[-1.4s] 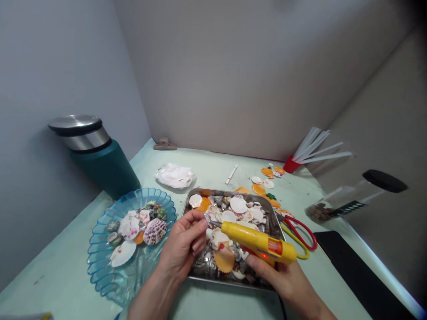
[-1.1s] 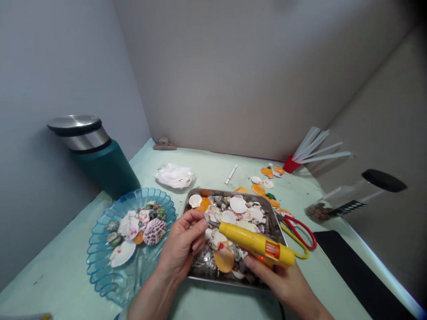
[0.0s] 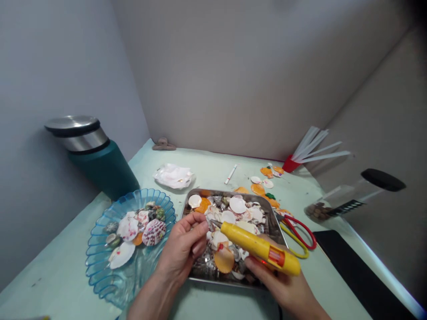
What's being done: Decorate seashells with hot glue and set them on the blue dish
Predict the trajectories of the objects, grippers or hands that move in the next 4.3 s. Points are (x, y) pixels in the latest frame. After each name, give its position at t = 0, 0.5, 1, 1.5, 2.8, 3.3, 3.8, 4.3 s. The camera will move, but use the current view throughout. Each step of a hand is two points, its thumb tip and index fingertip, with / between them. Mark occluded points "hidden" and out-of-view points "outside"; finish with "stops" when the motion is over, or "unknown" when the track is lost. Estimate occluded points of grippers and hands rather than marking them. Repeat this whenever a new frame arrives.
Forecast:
right hand: (245, 256)/(244, 258) (244, 256)/(244, 261) (245, 256)/(244, 254) (244, 258)/(243, 256) (245, 259)/(240, 243) (246, 257)/(242, 239) (246, 258)/(241, 243) (246, 257)/(237, 240)

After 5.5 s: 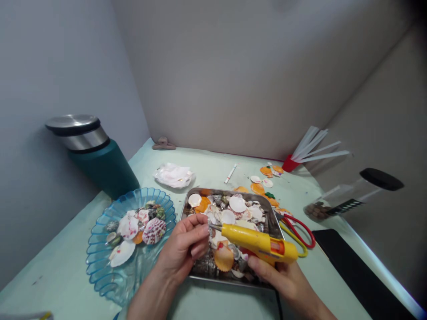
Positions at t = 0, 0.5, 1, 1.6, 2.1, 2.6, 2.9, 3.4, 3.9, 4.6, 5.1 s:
small gray and white seashell: (211, 230) (211, 231) (210, 229) (210, 227) (211, 229) (210, 225) (206, 219) stops
left hand: (213, 226)/(209, 225) (213, 227)/(210, 226) (212, 227)/(211, 226) (212, 226)/(210, 225) (214, 225)/(210, 226) (212, 222)/(212, 217) (209, 219)/(204, 217) (210, 219)/(203, 218) stops

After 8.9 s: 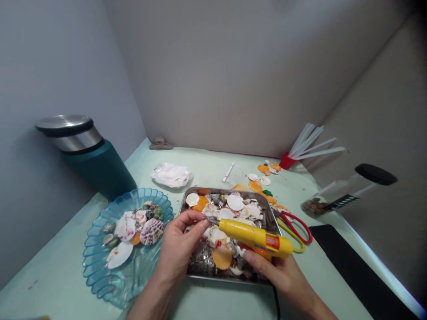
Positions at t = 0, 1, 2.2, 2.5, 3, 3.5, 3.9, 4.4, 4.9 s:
yellow hot glue gun: (257, 237) (255, 240) (255, 239) (255, 237) (256, 237) (256, 237) (257, 238) (251, 253) (236, 266)
right hand: (243, 250)/(234, 240) (243, 254)/(238, 237) (243, 251)/(239, 236) (243, 249)/(237, 239) (244, 249)/(237, 234) (244, 249)/(239, 236) (243, 250)/(238, 237) (242, 259)/(238, 249) (236, 270)/(231, 245)

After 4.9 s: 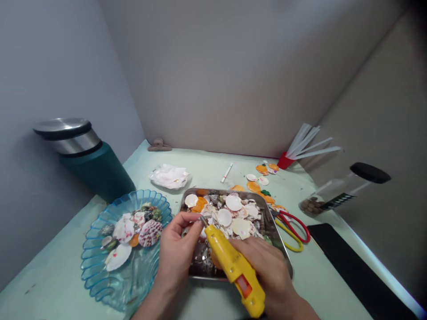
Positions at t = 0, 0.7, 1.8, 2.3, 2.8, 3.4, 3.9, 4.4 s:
yellow hot glue gun: (234, 266) (232, 267) hidden (271, 208) (267, 203) (257, 227) (257, 229) (257, 231)

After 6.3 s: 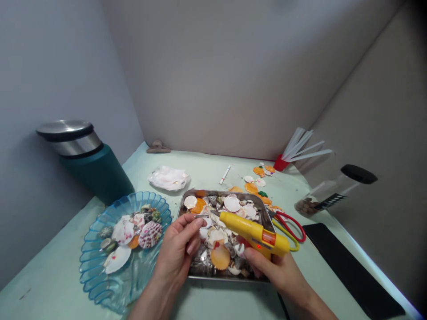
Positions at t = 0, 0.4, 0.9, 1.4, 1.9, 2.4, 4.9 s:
yellow hot glue gun: hidden (250, 216) (249, 212) (261, 210) (260, 214) (250, 218) (249, 237)
small gray and white seashell: (201, 217) (217, 227) (221, 229) (211, 231) (211, 230) (224, 233) (200, 218)
left hand: (203, 218)/(199, 220) (219, 227)/(212, 229) (225, 233)/(217, 234) (215, 229)/(214, 219) (213, 222)/(218, 217) (222, 234)/(216, 227) (199, 214)/(203, 208)

